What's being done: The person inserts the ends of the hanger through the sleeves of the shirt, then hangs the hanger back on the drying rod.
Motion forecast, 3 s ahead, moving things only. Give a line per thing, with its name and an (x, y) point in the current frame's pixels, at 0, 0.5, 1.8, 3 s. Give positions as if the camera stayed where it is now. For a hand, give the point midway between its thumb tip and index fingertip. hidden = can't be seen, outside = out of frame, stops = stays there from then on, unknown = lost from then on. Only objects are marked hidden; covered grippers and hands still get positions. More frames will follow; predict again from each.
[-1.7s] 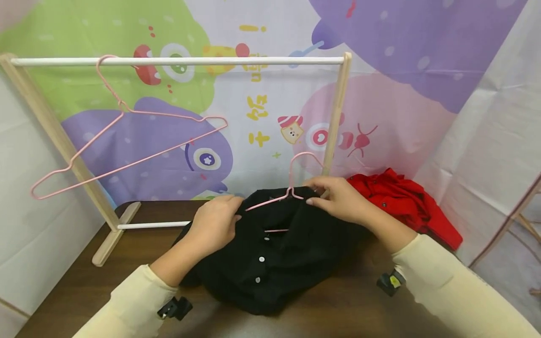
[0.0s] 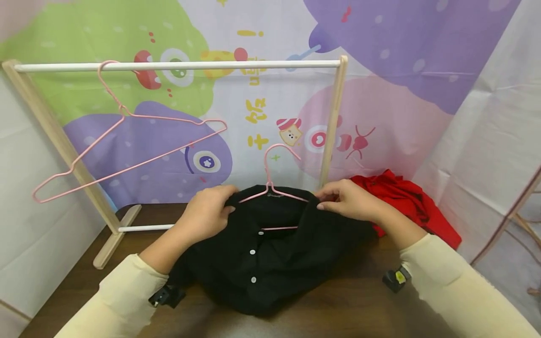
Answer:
black button-up shirt: (265, 255) (263, 256) (252, 255) (217, 241)
pink wire hanger: (270, 199) (269, 198) (249, 199) (197, 181)
left hand: (236, 198) (232, 206) (211, 208) (154, 201)
right hand: (312, 204) (310, 199) (313, 199) (337, 180)

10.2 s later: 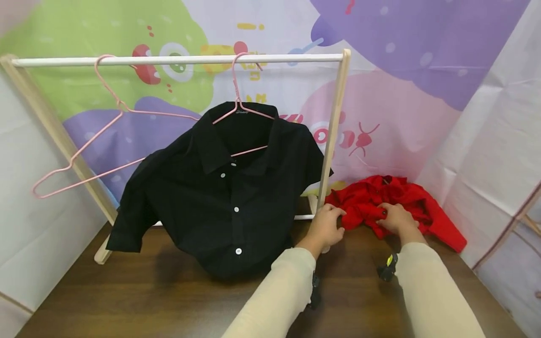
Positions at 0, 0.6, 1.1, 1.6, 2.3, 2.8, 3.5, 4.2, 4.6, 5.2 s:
red button-up shirt: (389, 200) (395, 212) (395, 222) (400, 234) (400, 246) (396, 257) (381, 267) (363, 273) (362, 268) (366, 273)
left hand: (338, 219) (349, 231) (347, 247) (346, 265) (342, 282) (333, 296) (299, 299) (315, 266) (328, 254) (333, 285)
right hand: (368, 212) (366, 226) (367, 242) (372, 258) (370, 276) (362, 289) (334, 299) (351, 278) (358, 275) (368, 294)

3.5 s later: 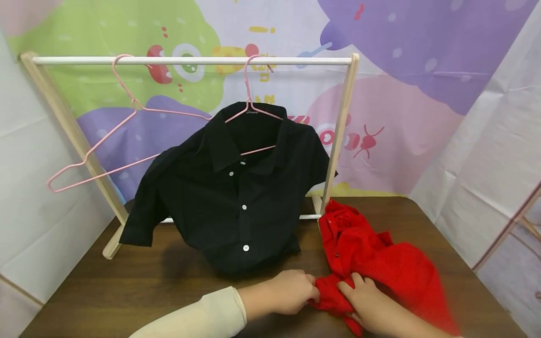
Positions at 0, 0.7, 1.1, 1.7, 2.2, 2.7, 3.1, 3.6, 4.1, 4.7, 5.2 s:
red button-up shirt: (385, 265) (368, 270) (366, 266) (370, 271) (357, 274) (341, 277) (328, 277) (313, 272) (320, 271) (329, 273) (329, 272)
left hand: (305, 296) (321, 263) (332, 253) (338, 283) (330, 301) (309, 313) (294, 317) (278, 297) (290, 282) (287, 243) (297, 218)
right hand: (338, 296) (356, 275) (362, 273) (372, 292) (364, 302) (343, 308) (328, 305) (311, 284) (324, 277) (342, 226) (327, 217)

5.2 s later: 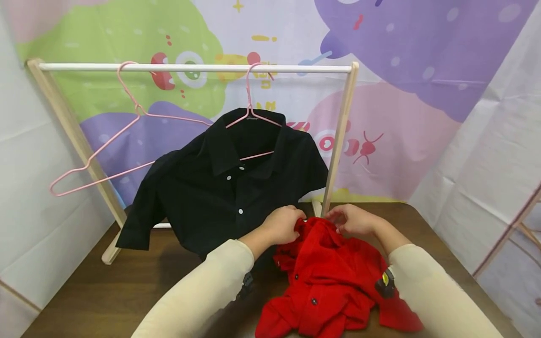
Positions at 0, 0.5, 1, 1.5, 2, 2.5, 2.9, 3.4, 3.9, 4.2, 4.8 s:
red button-up shirt: (330, 277) (330, 276) (334, 263) (340, 251) (337, 257) (334, 265) stops
left hand: (297, 223) (296, 214) (290, 198) (296, 180) (287, 192) (281, 203) (282, 206) (282, 214) (276, 214) (271, 214) (250, 230)
right hand: (327, 222) (337, 231) (370, 213) (389, 198) (384, 221) (363, 236) (359, 222) (351, 219) (356, 224) stops

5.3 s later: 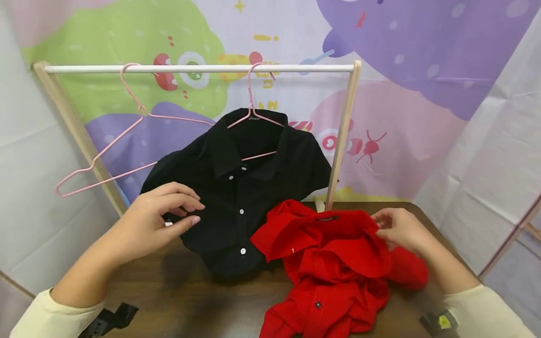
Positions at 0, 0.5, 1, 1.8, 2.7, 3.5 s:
pink wire hanger: (148, 138) (148, 138) (148, 138) (148, 138) (148, 141) (138, 132)
left hand: (201, 216) (157, 205) (130, 189) (108, 160) (114, 159) (95, 153)
right hand: (366, 224) (366, 225) (367, 227) (368, 228) (367, 233) (365, 236)

